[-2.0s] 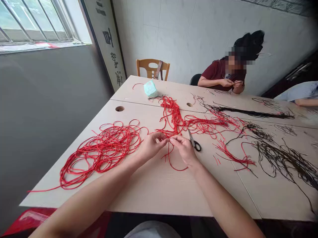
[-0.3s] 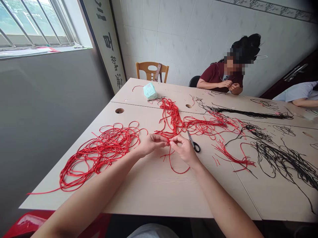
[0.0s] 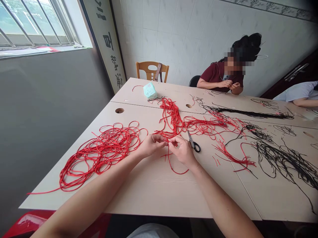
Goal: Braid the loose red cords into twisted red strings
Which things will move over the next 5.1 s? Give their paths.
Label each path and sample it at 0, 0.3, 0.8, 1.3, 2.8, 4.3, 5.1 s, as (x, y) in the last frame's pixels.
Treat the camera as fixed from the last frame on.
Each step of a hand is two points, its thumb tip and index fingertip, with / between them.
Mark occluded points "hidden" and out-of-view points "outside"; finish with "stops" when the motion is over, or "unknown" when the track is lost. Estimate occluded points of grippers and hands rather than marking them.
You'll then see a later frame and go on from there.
right hand: (170, 143)/(170, 146) (169, 143)/(169, 142) (171, 141)/(170, 144) (170, 142)/(169, 144) (170, 140)/(170, 139) (171, 141)/(170, 142) (172, 142)/(170, 143)

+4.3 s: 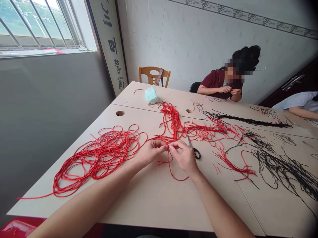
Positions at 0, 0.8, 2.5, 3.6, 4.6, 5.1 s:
knotted red cord: (169, 156) (169, 156) (167, 154) (178, 158) stops
right hand: (172, 146)/(170, 148) (172, 148)/(170, 149) (175, 145)/(174, 146) (176, 148)/(175, 151) stops

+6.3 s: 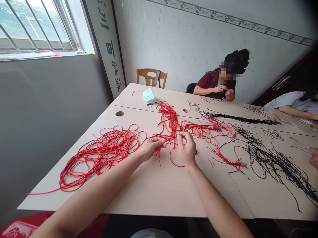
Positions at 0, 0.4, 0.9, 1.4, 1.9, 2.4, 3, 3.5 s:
knotted red cord: (170, 147) (158, 143) (150, 150) (152, 160) (158, 159) (162, 156) (154, 156) (136, 103)
left hand: (165, 141)/(165, 142) (158, 134)/(159, 135) (157, 134)/(155, 138) (161, 141)/(161, 143) (169, 146)/(169, 149) (173, 151)/(172, 154) (160, 139)/(156, 140) (148, 136)/(153, 136)
right hand: (177, 137)/(176, 137) (157, 147)/(158, 150) (147, 171)/(149, 174) (165, 171)/(164, 177) (173, 130)/(172, 132) unknown

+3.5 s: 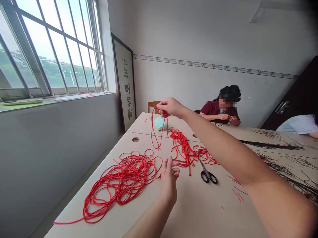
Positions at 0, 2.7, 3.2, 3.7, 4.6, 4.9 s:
knotted red cord: (158, 130) (153, 136) stops
knotted red cord: hidden (245, 117) (237, 106) (228, 92) (218, 146) (189, 163)
left hand: (170, 159)/(173, 160) (192, 171)/(192, 173) (191, 171)/(193, 171) (197, 177)/(186, 157) (195, 171)/(200, 177) (185, 162)/(190, 163)
right hand: (156, 108)/(160, 111) (274, 80)/(263, 84) unknown

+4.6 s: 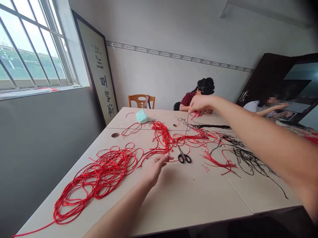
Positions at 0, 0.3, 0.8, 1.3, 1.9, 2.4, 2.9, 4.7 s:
knotted red cord: (186, 131) (164, 149) (165, 163) (163, 166) (165, 169) (160, 180) (159, 180) (171, 160)
left hand: (168, 155)/(173, 159) (160, 149)/(165, 149) (159, 148)/(164, 151) (151, 144)/(155, 146) (150, 144)/(152, 147) (155, 144)/(160, 157) (157, 146)/(161, 160) (173, 169)/(177, 172)
right hand: (186, 100)/(193, 104) (160, 148)/(160, 152) (162, 158)/(160, 164) (165, 171)/(165, 181) (171, 181)/(174, 191) (167, 154)/(161, 155) (160, 152)/(159, 151) (152, 112)/(153, 112)

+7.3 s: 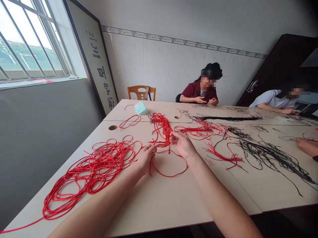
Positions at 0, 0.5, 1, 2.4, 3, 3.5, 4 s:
knotted red cord: (166, 167) (166, 166) (167, 166) (161, 167) (161, 168) stops
left hand: (158, 145)/(157, 147) (154, 144)/(156, 146) (155, 143)/(157, 146) (162, 149)/(162, 151) (159, 149)/(161, 149) (159, 147)/(159, 149) (159, 149)/(157, 152)

